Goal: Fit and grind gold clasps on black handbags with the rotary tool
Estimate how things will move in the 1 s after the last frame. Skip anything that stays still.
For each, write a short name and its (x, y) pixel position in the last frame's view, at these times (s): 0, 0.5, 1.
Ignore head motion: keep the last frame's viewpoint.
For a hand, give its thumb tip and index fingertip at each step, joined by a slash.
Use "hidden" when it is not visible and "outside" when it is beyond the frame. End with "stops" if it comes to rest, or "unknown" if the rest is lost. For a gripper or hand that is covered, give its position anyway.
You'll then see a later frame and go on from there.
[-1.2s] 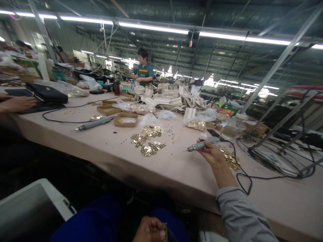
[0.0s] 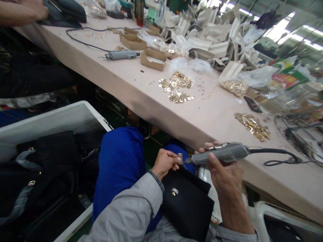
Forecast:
grey corded rotary tool: (218, 155) (203, 154) (200, 168)
left hand: (183, 159)/(180, 160) (183, 161)/(181, 163) (185, 162)/(180, 168)
right hand: (210, 154)/(217, 145) (192, 163)/(193, 149) (189, 182)/(182, 172)

